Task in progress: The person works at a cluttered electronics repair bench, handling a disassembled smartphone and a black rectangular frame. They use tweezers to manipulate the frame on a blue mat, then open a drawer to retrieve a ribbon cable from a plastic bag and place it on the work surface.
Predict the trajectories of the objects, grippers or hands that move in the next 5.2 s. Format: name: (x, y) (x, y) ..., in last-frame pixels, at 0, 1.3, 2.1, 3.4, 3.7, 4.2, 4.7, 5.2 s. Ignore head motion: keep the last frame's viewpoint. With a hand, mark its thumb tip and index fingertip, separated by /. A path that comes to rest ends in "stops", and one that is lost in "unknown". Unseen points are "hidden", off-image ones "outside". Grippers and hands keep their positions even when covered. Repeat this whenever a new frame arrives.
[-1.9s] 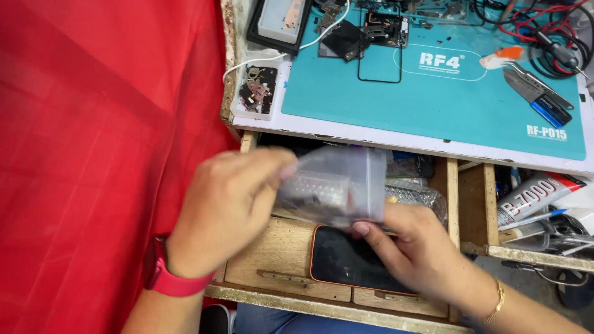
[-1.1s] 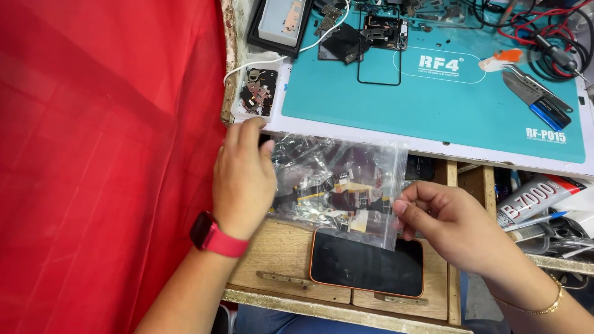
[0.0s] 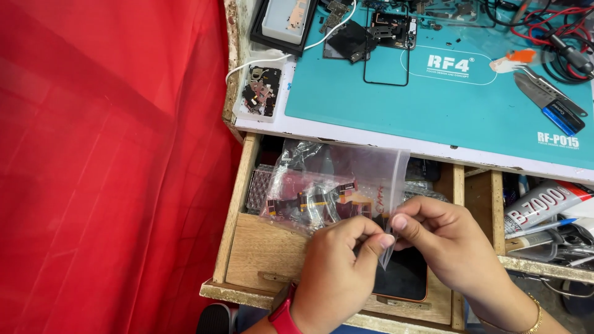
clear plastic zip bag of parts: (334, 197) (314, 196) (318, 199) (317, 191) (321, 189) (313, 184) stops
black ribbon cable with yellow strips: hidden hidden hidden (361, 203) (383, 213) (395, 208) (419, 202) (507, 124)
left hand: (385, 236)/(385, 245) (342, 241)/(340, 249) (347, 244)/(343, 250) (339, 237)/(336, 243) (368, 244)/(374, 206) (383, 220)/(386, 199) (379, 217)/(379, 196) (378, 218)/(377, 200)
right hand: (393, 221)/(391, 229) (366, 233)/(376, 228) (370, 218)/(380, 237) (397, 204)/(398, 207) (422, 217)/(410, 202) (433, 206)/(419, 203) (491, 202)/(479, 196) outside/(592, 147)

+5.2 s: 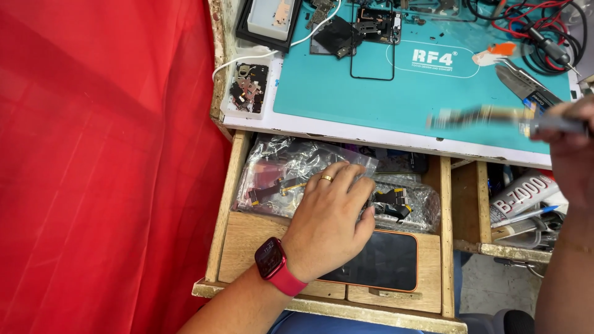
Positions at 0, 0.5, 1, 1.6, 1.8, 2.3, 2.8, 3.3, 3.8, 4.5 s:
black ribbon cable with yellow strips: (492, 115) (481, 70) stops
black ribbon cable with yellow strips: (392, 202) (392, 202) (385, 190) (375, 172) (374, 173) (377, 173) (374, 192) (384, 210) (374, 193) (375, 206)
left hand: (370, 210)/(368, 192) (368, 206)/(369, 185) (365, 216)/(366, 184) (375, 217)/(375, 195) (368, 206)/(368, 208) (373, 207)/(374, 200) (367, 217)/(366, 222) (364, 221)/(361, 225) (360, 222)/(362, 229) (360, 221)/(363, 224)
right hand: (585, 128)/(572, 135) (484, 150)/(468, 133) (397, 199)/(387, 184) (371, 174)/(362, 151) (372, 173)/(363, 153) (372, 175)/(364, 156) (383, 196)/(382, 201) (399, 219)/(393, 203) (373, 199)/(384, 187) (388, 197)/(391, 180)

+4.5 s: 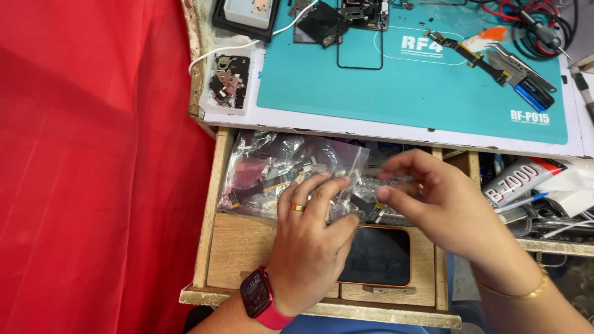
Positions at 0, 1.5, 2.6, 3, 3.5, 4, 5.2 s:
clear plastic zip bag of parts: (293, 180) (295, 183) (297, 179) (295, 163) (304, 134) hidden hidden
black ribbon cable with yellow strips: (470, 57) (470, 57) (470, 57) (470, 57) (470, 57) (467, 58) (374, 53)
left hand: (350, 221)/(352, 224) (336, 209)/(332, 193) (327, 219)/(324, 175) (288, 176)/(277, 143) (368, 150)/(357, 145) (369, 36)/(364, 43) (380, 42)/(374, 65)
right hand: (378, 194)/(381, 176) (371, 186)/(374, 180) (361, 165)/(359, 169) (376, 191)/(376, 181) (498, 88)/(503, 72) (480, 75)/(487, 74) (392, 88)/(390, 68)

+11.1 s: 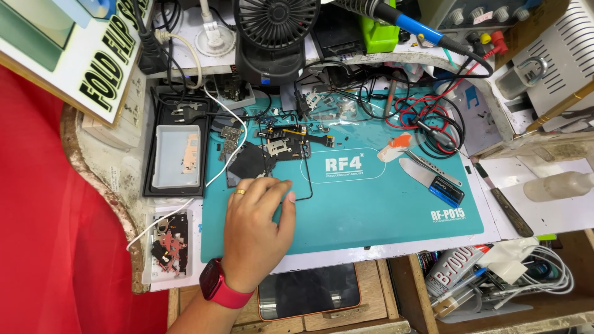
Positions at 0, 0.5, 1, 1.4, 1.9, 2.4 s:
left hand: (289, 196)/(292, 186) (266, 189)/(267, 181) (278, 202)/(278, 193) (276, 197)/(274, 194) (276, 198)/(272, 191) (275, 198)/(270, 190)

